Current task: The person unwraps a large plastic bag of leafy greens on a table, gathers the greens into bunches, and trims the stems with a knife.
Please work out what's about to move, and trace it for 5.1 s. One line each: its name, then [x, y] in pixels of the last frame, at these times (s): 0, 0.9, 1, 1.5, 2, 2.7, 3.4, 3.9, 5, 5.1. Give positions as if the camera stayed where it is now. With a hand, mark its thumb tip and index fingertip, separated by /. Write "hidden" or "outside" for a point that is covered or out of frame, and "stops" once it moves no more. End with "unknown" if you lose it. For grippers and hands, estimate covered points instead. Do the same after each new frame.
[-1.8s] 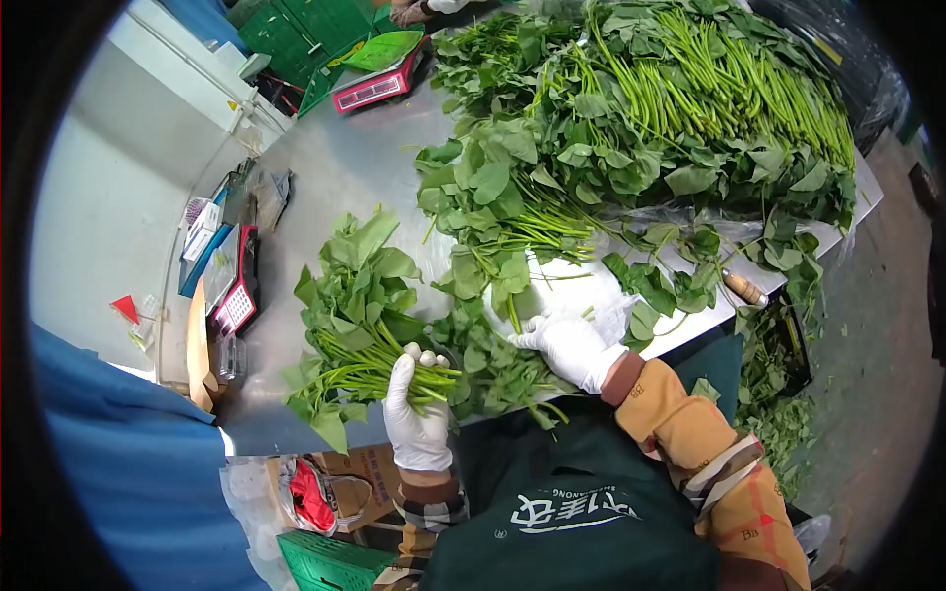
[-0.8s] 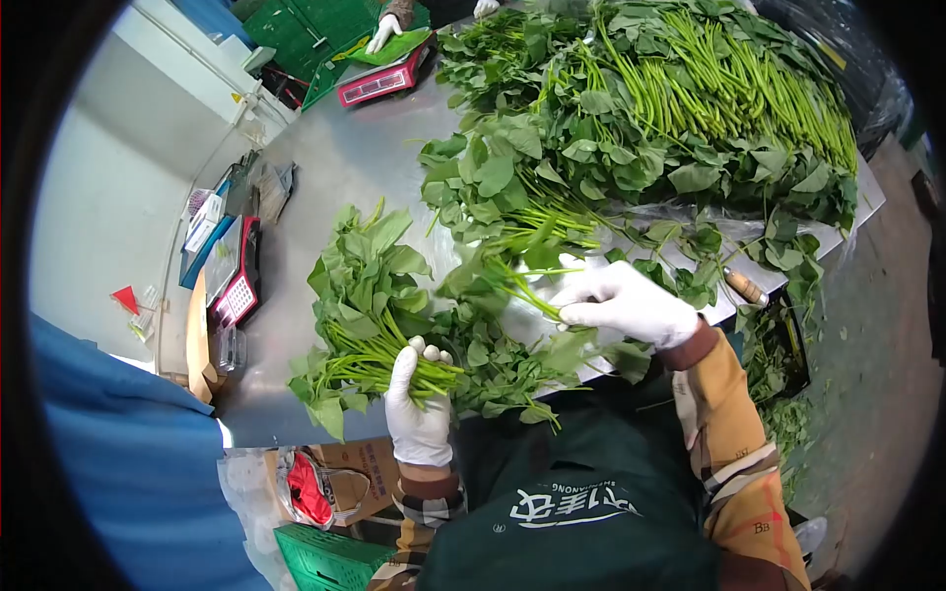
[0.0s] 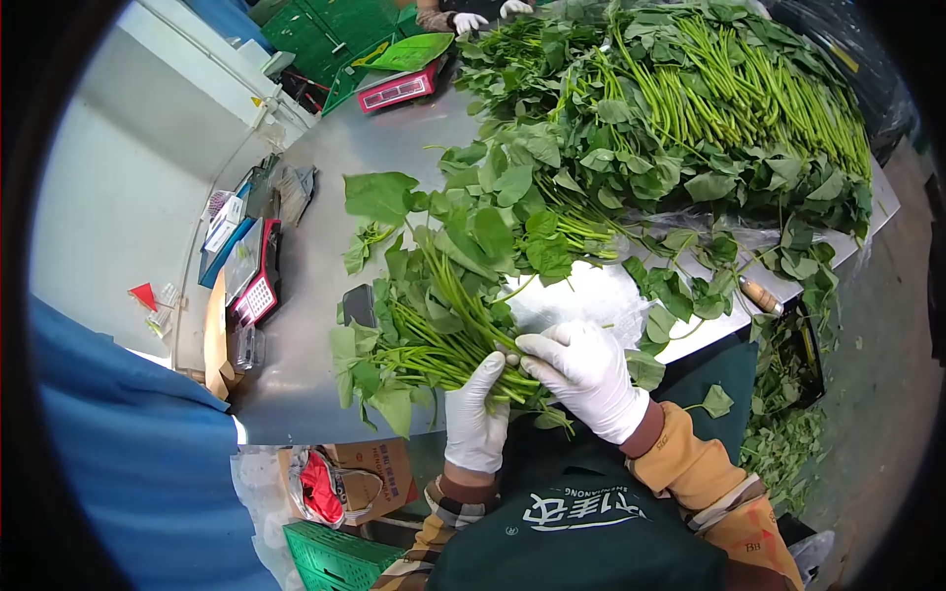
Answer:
bunch of leafy greens: [426, 325] [422, 315] [423, 315] [425, 308] [399, 311] [410, 308] [444, 308] [377, 313] [396, 316] [395, 318]
left hand: [496, 360]/[485, 337] [489, 352]/[482, 335] [490, 353]/[482, 335] [470, 359]/[475, 346] [429, 355]/[435, 333] [442, 351]/[443, 331] [487, 358]/[489, 337] [416, 356]/[419, 336] [439, 354]/[439, 334] [442, 354]/[437, 334]
right hand: [533, 361]/[530, 342] [529, 382]/[529, 358] [530, 381]/[530, 360] [551, 346]/[549, 343] [599, 255]/[604, 248] [593, 291]/[593, 290] [535, 382]/[535, 369] [595, 273]/[596, 262] [590, 279]/[588, 272] [588, 295]/[586, 294]

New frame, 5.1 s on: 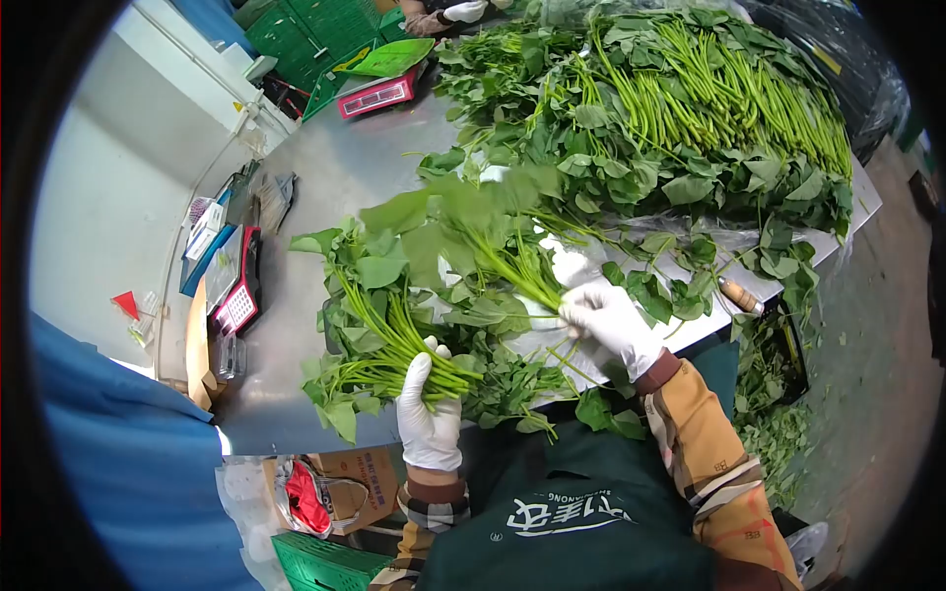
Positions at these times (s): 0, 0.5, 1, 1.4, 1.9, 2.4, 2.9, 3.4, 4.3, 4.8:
bunch of leafy greens: [374, 325] [379, 325] [417, 316] [427, 315] [445, 318] [448, 321] [448, 321] [444, 320] [374, 310] [380, 311]
left hand: [421, 361]/[416, 340] [424, 361]/[423, 343] [479, 365]/[468, 340] [493, 368]/[488, 345] [513, 372]/[487, 344] [513, 371]/[492, 341] [522, 374]/[495, 352] [520, 372]/[487, 343] [407, 364]/[406, 335] [408, 366]/[411, 341]
right hand: [566, 299]/[564, 298] [596, 295]/[588, 295] [509, 368]/[505, 361] [512, 377]/[523, 368] [490, 354]/[503, 327] [525, 318]/[520, 319] [509, 351]/[519, 336] [517, 343]/[525, 332] [583, 321]/[586, 311] [620, 271]/[606, 267]

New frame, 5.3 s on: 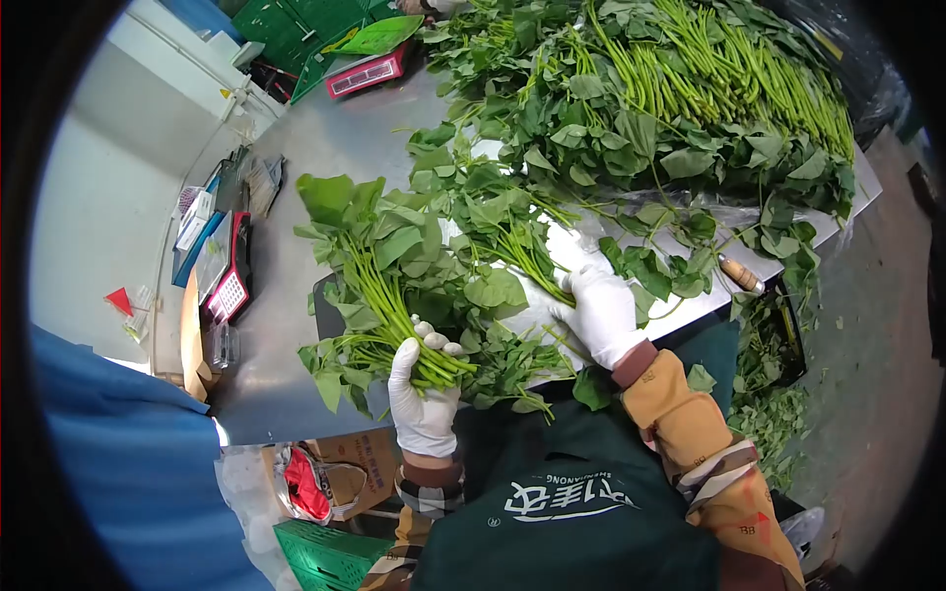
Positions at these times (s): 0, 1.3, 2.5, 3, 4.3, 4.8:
bunch of leafy greens: [377, 284] [368, 281] [392, 296] [369, 287] [415, 271] [319, 302]
left hand: [411, 344]/[413, 319] [400, 339]/[402, 319] [447, 344]/[445, 329] [415, 337]/[414, 325] [488, 332]/[472, 303] [346, 339]/[330, 316]
right hand: [561, 295]/[572, 288] [622, 258]/[612, 262] [560, 228]/[565, 218] [587, 258]/[587, 267] [509, 344]/[509, 343] [544, 322]/[539, 309]

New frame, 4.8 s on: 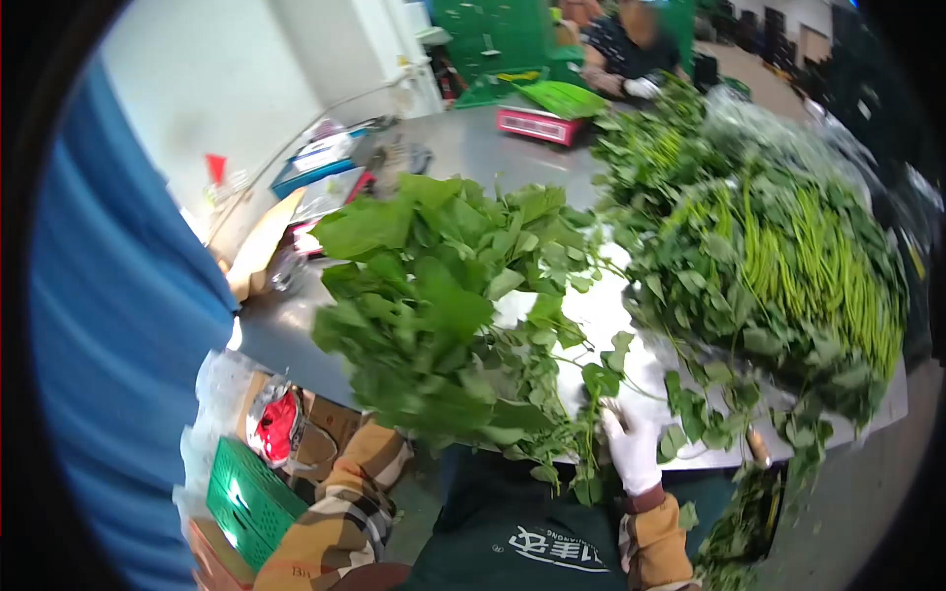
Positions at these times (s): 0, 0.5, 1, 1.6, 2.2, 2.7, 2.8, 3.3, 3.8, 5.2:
bunch of leafy greens: [436, 303] [366, 306] [404, 267] [419, 280] [483, 311] [536, 316] [538, 316] [541, 343] [461, 319] [464, 266]
left hand: [439, 344]/[438, 319] [374, 335]/[368, 313] [386, 320]/[379, 300] [389, 319]/[382, 300] [400, 311]/[393, 293] [402, 323]/[395, 305] [401, 320]/[395, 302] [408, 313]/[401, 297] [414, 317]/[407, 302] [434, 305]/[436, 298]
right hand: [603, 415]/[603, 404] [604, 418]/[600, 410] [609, 413]/[604, 405] [609, 399]/[613, 384] [629, 355]/[638, 332] [594, 369]/[590, 365] [586, 379]/[585, 376] [598, 391]/[600, 390] [639, 381]/[654, 355] unknown

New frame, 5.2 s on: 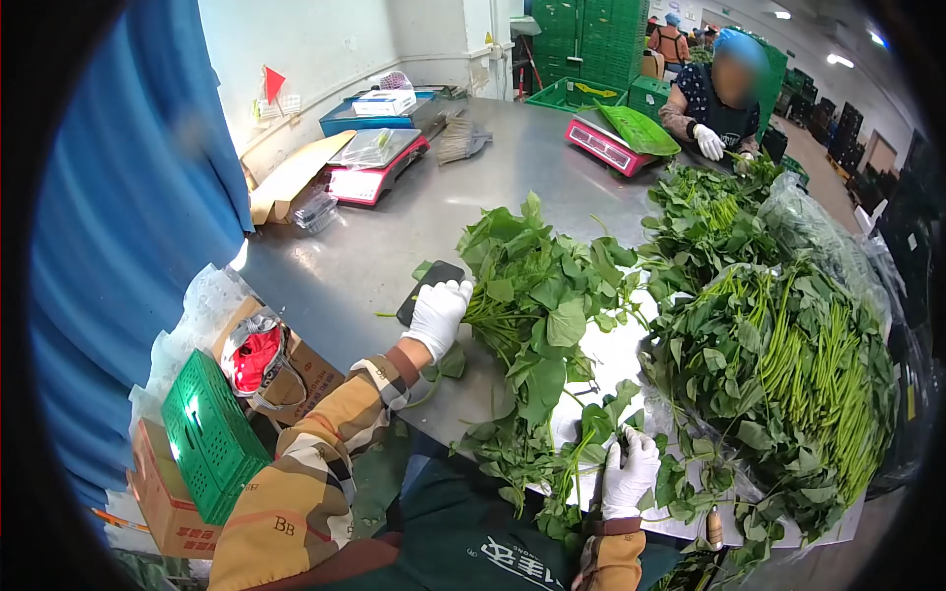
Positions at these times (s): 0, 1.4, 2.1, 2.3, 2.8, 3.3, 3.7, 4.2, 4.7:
bunch of leafy greens: [525, 288] [513, 195] [562, 167] [565, 174] [607, 212] stops
left hand: [458, 298]/[462, 293] [537, 226]/[527, 226] [546, 181]/[545, 186] [539, 174]/[539, 193] [545, 183]/[534, 225] [711, 245]/[713, 251] [797, 401]/[805, 395] [794, 412]/[803, 410] [821, 369]/[826, 366]

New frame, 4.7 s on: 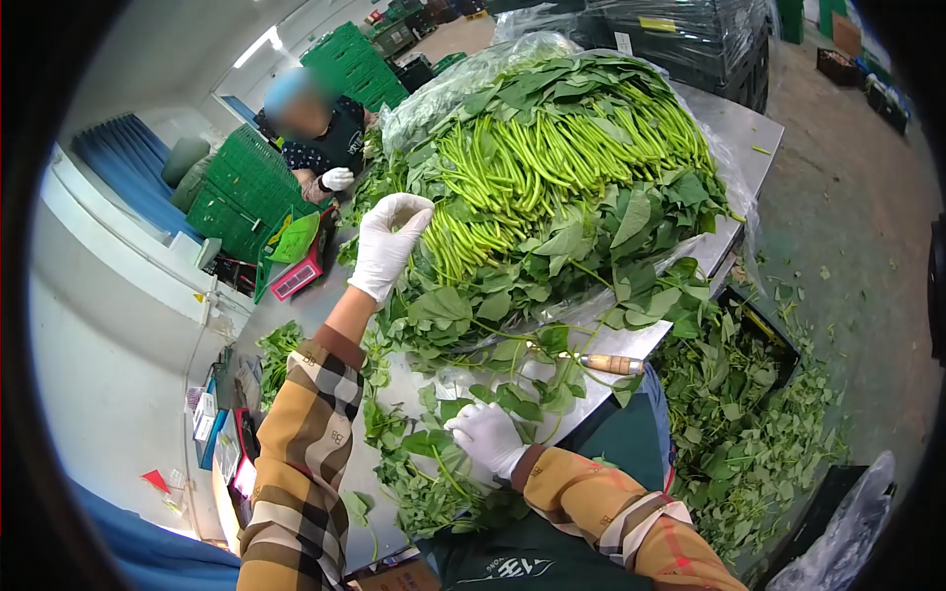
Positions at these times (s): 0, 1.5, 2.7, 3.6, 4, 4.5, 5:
long-stemmed leafy sprig: hidden hidden [420, 246] [343, 154] [628, 95] [760, 282] [742, 296]
left hand: [431, 219]/[430, 211] [426, 249]/[423, 244] [406, 228]/[412, 216] [300, 172]/[301, 152] [412, 102]/[457, 81] [745, 252]/[737, 248] [659, 227]/[666, 234]

